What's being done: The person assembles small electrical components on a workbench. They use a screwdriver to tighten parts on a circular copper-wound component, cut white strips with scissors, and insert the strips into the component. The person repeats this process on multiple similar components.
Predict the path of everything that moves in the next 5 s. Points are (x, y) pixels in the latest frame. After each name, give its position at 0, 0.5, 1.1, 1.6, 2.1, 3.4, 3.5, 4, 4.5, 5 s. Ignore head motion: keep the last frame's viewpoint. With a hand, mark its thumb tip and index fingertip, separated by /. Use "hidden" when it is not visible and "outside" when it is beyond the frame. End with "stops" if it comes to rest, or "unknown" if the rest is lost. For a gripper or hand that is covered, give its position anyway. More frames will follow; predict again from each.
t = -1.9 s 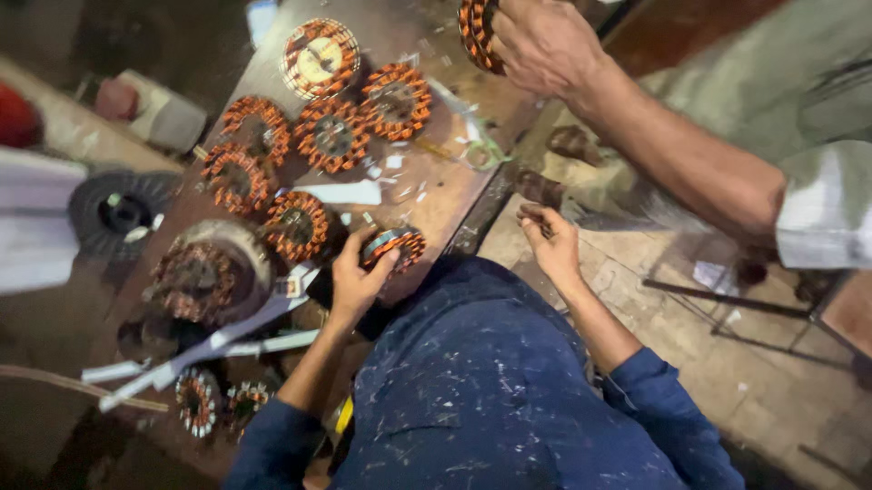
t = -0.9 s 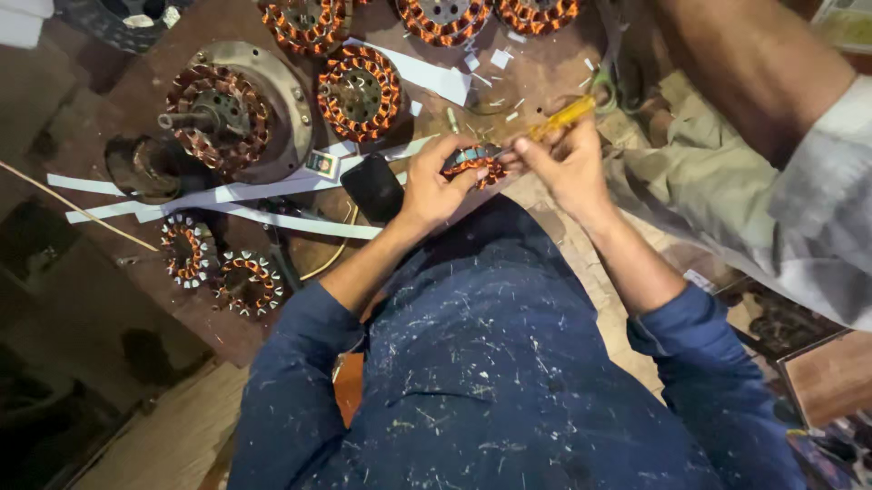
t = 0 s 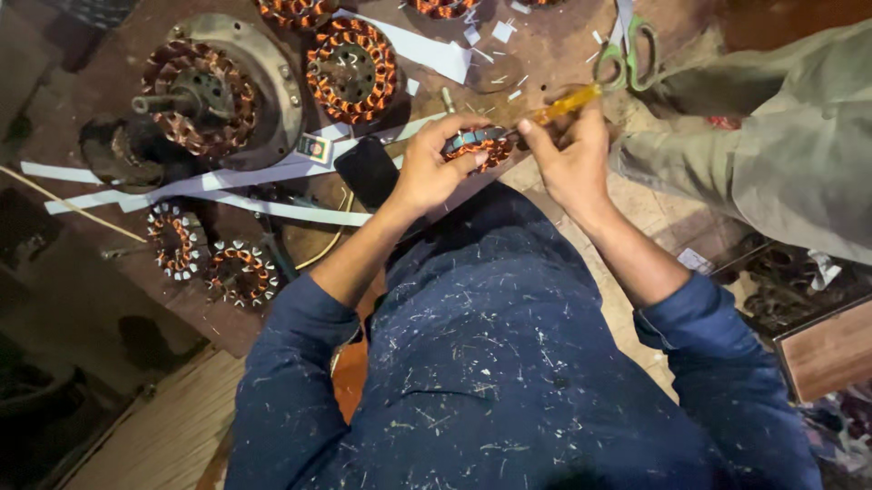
copper-wound stator with shaft: (478, 147) (456, 169) (278, 237) (387, 210) (443, 214) (478, 155) (479, 155) (483, 174) (495, 177) (492, 146)
yellow-handled screwdriver: (559, 108) (556, 51) (535, 61) (535, 61) (535, 61) (535, 61) (535, 61) (535, 61) (535, 61) (559, 64)
small white paper piece: hidden hidden hidden hidden hidden (493, 155) (494, 154) (496, 180) hidden hidden
left hand: (480, 157)/(484, 120) (460, 177)/(460, 137) (240, 268)/(221, 221) (384, 224)/(383, 191) (443, 229)/(451, 196) (482, 163)/(481, 139) (483, 165)/(481, 140) (490, 189)/(489, 157) (498, 194)/(490, 159) (493, 151)/(492, 127)
right hand: (529, 120)/(558, 94) (545, 76)/(560, 52) (412, 104)/(417, 80) (424, 105)/(416, 91) (423, 97)/(410, 83) (509, 174)/(502, 160) (509, 175)/(497, 161) (502, 182)/(515, 149) (518, 178)/(524, 150) (551, 98)/(558, 86)

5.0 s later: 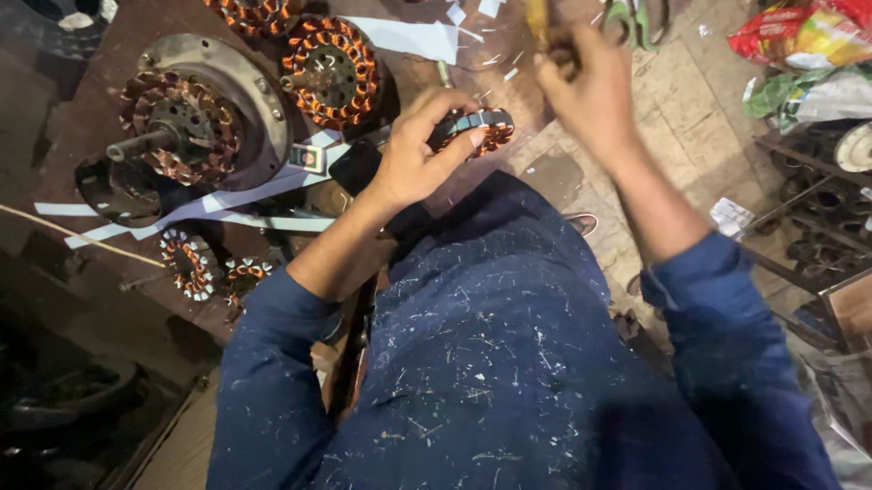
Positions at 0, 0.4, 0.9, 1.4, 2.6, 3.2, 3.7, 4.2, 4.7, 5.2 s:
copper-wound stator with shaft: (474, 132) (476, 128) (475, 135) (467, 126) (467, 120) (464, 117) (446, 215) (378, 278) (425, 196) (468, 141)
yellow-handled screwdriver: (538, 27) (519, 80) (627, 61) (498, 69) (489, 111) (529, 88) (511, 46) (480, 63) stops
small white paper piece: hidden hidden hidden hidden hidden hidden hidden hidden (459, 114) (494, 146)
left hand: (475, 138)/(472, 110) (479, 137)/(476, 111) (471, 142)/(459, 108) (475, 132)/(458, 106) (476, 131)/(468, 104) (473, 133)/(469, 95) (451, 228)/(454, 195) (382, 293)/(380, 262) (427, 209)/(418, 175) (478, 155)/(470, 120)
right hand: (542, 61)/(550, 46) (513, 104)/(523, 86) (572, 81)/(585, 56) (485, 105)/(499, 76) (489, 109)/(511, 100) (498, 105)/(521, 99) (540, 67)/(552, 44) (399, 157)/(367, 139) (468, 125)/(467, 110) (512, 163)/(501, 151)

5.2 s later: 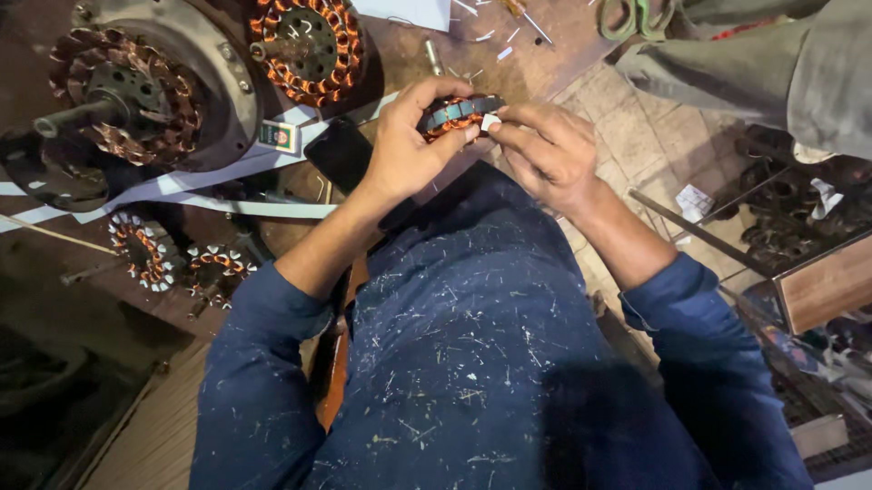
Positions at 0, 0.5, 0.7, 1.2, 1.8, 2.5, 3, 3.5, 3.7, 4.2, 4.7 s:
yellow-handled screwdriver: (525, 16) (525, 16) (525, 16) (525, 16) (525, 16) (509, 18) (542, 63) (534, 107) (531, 83) (510, 49) (508, 130)
right hand: (506, 142)/(497, 128) (506, 143)/(490, 129) (503, 149)/(481, 131) (492, 131)/(480, 116) (489, 133)/(499, 107) (518, 48)/(537, 18) (496, 98)/(527, 63) (489, 110)/(513, 96) (497, 104)/(520, 81) (493, 102)/(502, 80) (485, 115)/(505, 100)

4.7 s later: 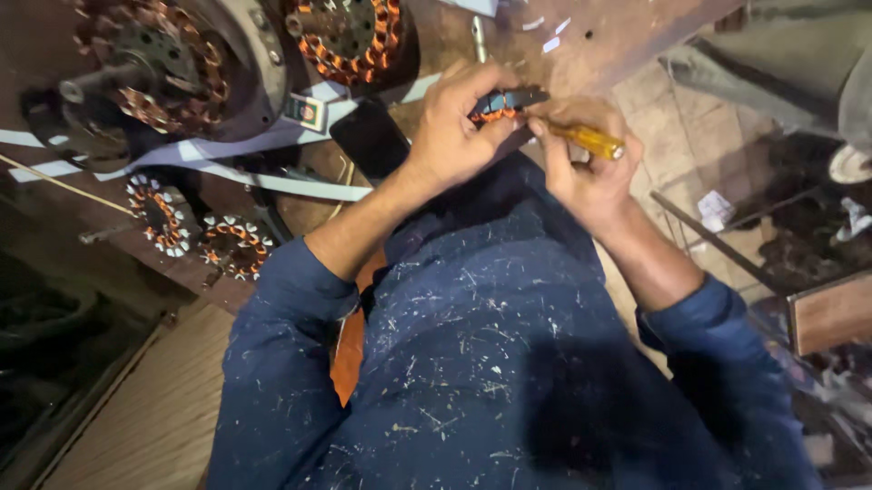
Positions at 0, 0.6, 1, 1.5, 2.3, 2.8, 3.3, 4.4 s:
copper-wound stator with shaft: (505, 105) (497, 98) (461, 172) (452, 169) (468, 183) (474, 87) (438, 73) (438, 73)
yellow-handled screwdriver: (579, 136) (581, 144) outside outside outside stops
green-handled scissors: (697, 25) (697, 25) (697, 25) (697, 25) (697, 25) (697, 25) (697, 25) outside
long white paper strip: (272, 136) (272, 136) (272, 136) (272, 136) (283, 105) (208, 408) (274, 321) (368, 36)
left hand: (513, 119)/(511, 86) (510, 118)/(520, 79) (467, 195)/(474, 158) (451, 190)/(452, 154) (464, 208)/(468, 173) (484, 134)/(458, 99) (410, 259)/(421, 235) outside
right hand: (540, 111)/(566, 98) (559, 129)/(572, 123) outside outside (493, 42)/(491, 31) (589, 247)/(609, 234) (473, 240)/(481, 229) outside

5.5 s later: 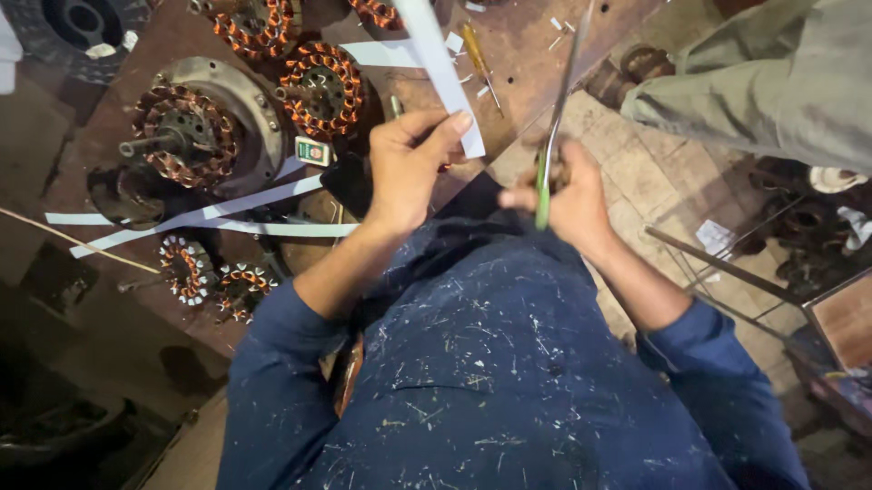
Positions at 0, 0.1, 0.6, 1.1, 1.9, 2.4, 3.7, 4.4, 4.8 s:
green-handled scissors: (556, 129) (532, 183) (538, 184) (533, 192) (530, 195) (518, 218) (516, 220) (510, 207) (525, 207)
long white paper strip: (429, 41) (454, 34) (486, 41) (483, 60) (475, 75) (461, 120) (444, 116) (479, 173) (500, 180)
left hand: (466, 133)/(470, 130) (467, 118)/(471, 112) (493, 106)/(500, 97) (497, 124)/(503, 115) (487, 115)/(494, 106) (484, 135)/(492, 123) (474, 123)/(486, 112) (485, 137)/(496, 130) (496, 132)/(507, 127)
right hand: (504, 202)/(524, 147) (501, 243)/(513, 174) (498, 252)/(514, 176) (501, 255)/(514, 180) (501, 254)/(518, 192) (505, 252)/(520, 187) (507, 254)/(515, 186) (509, 250)/(511, 192) (507, 249)/(519, 183)

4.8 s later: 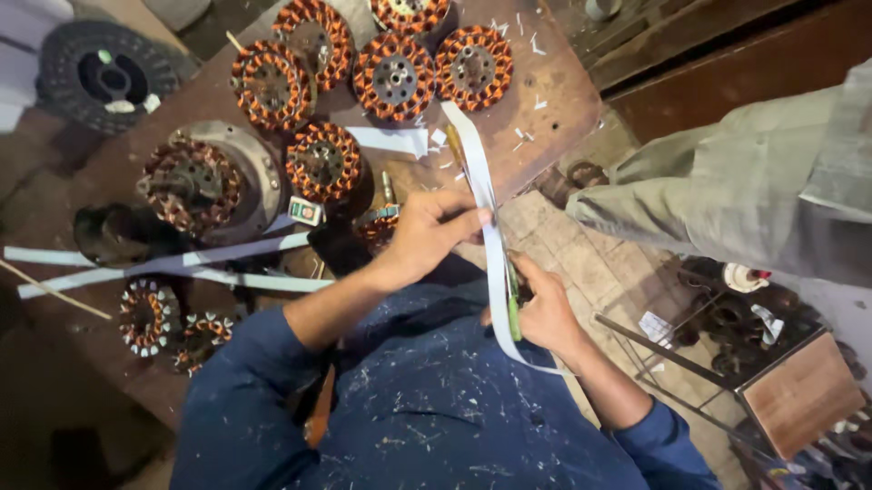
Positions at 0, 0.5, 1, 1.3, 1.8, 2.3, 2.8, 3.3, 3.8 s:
green-handled scissors: (507, 265) (546, 246) (548, 229) (620, 216) (522, 227) (516, 210) (513, 215) (506, 216) (507, 221)
long white paper strip: (492, 238) (432, 177) (443, 136) (446, 160) (408, 142) (398, 140) (399, 150) stops
left hand: (482, 213)/(489, 212) (383, 113)/(393, 111) (514, 158)/(502, 171) (504, 159)/(508, 161) (517, 162)/(516, 153) (515, 175)/(512, 166) (503, 176)/(503, 165) (500, 177)/(499, 169) (499, 172)/(502, 162)
right hand: (484, 316)/(495, 260) (500, 291)/(475, 266) (508, 226)/(527, 213) (569, 240)/(586, 207) (504, 239)/(506, 238) (494, 235)/(495, 223) (492, 239)/(495, 228) (485, 241)/(489, 235) (486, 242)/(489, 232)

